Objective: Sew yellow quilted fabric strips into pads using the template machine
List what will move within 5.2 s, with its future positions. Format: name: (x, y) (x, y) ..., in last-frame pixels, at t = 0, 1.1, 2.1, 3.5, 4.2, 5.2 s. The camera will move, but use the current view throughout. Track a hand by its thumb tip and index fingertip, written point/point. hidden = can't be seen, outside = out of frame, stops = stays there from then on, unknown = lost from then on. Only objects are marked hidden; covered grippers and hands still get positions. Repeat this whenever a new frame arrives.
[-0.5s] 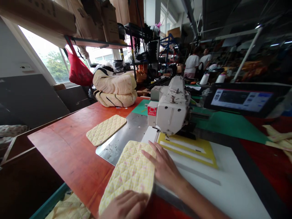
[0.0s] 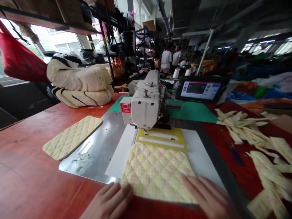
yellow quilted fabric pad: (159, 172) (160, 143) stops
yellow fabric strip: hidden hidden hidden outside outside (223, 203)
left hand: (126, 205)/(136, 190) (140, 152)/(143, 150) (141, 154)/(142, 151) (140, 155)/(139, 148) (161, 169)/(163, 167) (171, 147)/(177, 145)
right hand: (199, 188)/(181, 179) (192, 159)/(182, 153) (191, 159)/(184, 154) outside outside (211, 145)/(205, 142)

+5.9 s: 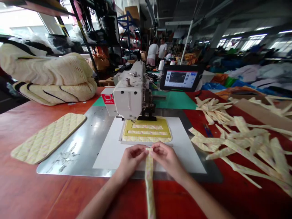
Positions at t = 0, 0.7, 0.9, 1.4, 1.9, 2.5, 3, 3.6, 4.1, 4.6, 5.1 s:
yellow fabric strip: (150, 186) (152, 183) (152, 184) (156, 181) (151, 123) (149, 124) (153, 124) (157, 122) (153, 124) (153, 126) (144, 125)
left hand: (149, 151)/(149, 151) (149, 151)/(146, 151) (149, 151)/(146, 151) (147, 151)/(142, 151) (115, 139)/(122, 141) (127, 132)/(132, 128) (131, 132)/(133, 128) (132, 131)/(133, 130) (126, 135)/(130, 131) (129, 140)/(135, 139) (140, 148)/(142, 135)
right hand: (150, 152)/(151, 150) (153, 152)/(151, 154) (151, 151)/(150, 150) (152, 149)/(150, 149) (135, 128)/(135, 131) (135, 130)/(132, 130) (141, 126)/(136, 127) (144, 123)/(143, 123) (145, 124)/(144, 126) (153, 124)/(158, 125) (155, 123)/(155, 125)

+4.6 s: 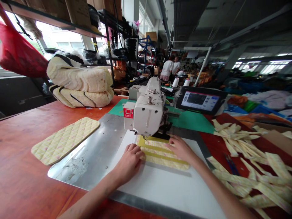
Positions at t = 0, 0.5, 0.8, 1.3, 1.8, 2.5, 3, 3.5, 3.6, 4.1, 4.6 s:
yellow fabric strip: (165, 145) (161, 144) (140, 144) (127, 135) (127, 131) (137, 135) (140, 133) (144, 131) (143, 131) (140, 129) (140, 130)
left hand: (141, 158)/(147, 159) (154, 172)/(157, 157) (146, 155)/(149, 152) (140, 149)/(140, 151) (140, 149)/(140, 151) (144, 146)/(144, 148) (147, 150)/(147, 151) (147, 148)/(146, 145) (147, 148)/(145, 146) (146, 147)/(147, 144) (142, 146)/(147, 145)
right hand: (166, 144)/(171, 146) (171, 144)/(169, 146) (149, 155)/(146, 150) (143, 149)/(143, 148) (143, 149)/(143, 151) (147, 147)/(147, 149) (161, 150)/(160, 144) (157, 148)/(156, 148) (156, 148)/(155, 148) (154, 148)/(151, 146) (151, 150)/(148, 146)

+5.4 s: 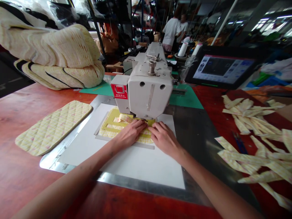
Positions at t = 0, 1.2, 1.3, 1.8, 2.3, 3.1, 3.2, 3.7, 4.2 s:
yellow quilted fabric pad: (127, 127) (127, 127) (127, 127) (127, 127) (127, 127) (127, 127) (127, 127) (212, 143) hidden
yellow fabric strip: (127, 120) (116, 125) (113, 125) (113, 134) (113, 134) (113, 134) (113, 134) hidden hidden
left hand: (142, 131)/(149, 126) (141, 130)/(146, 126) (140, 129)/(144, 125) (137, 132)/(142, 130) (141, 138)/(145, 135) (141, 173)/(139, 152) (144, 174)/(144, 153) (137, 176)/(141, 158) (172, 191)/(159, 149)
right hand: (153, 133)/(149, 131) (156, 130)/(150, 125) (155, 130)/(149, 126) (154, 134)/(147, 130) (162, 138)/(156, 133) (191, 143)/(192, 139) (189, 143)/(191, 139) (225, 138)/(225, 139) unknown

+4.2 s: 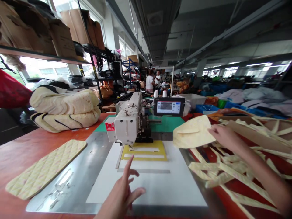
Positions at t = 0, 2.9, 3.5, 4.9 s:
yellow quilted fabric pad: (47, 167) (141, 184) (143, 156) (142, 156)

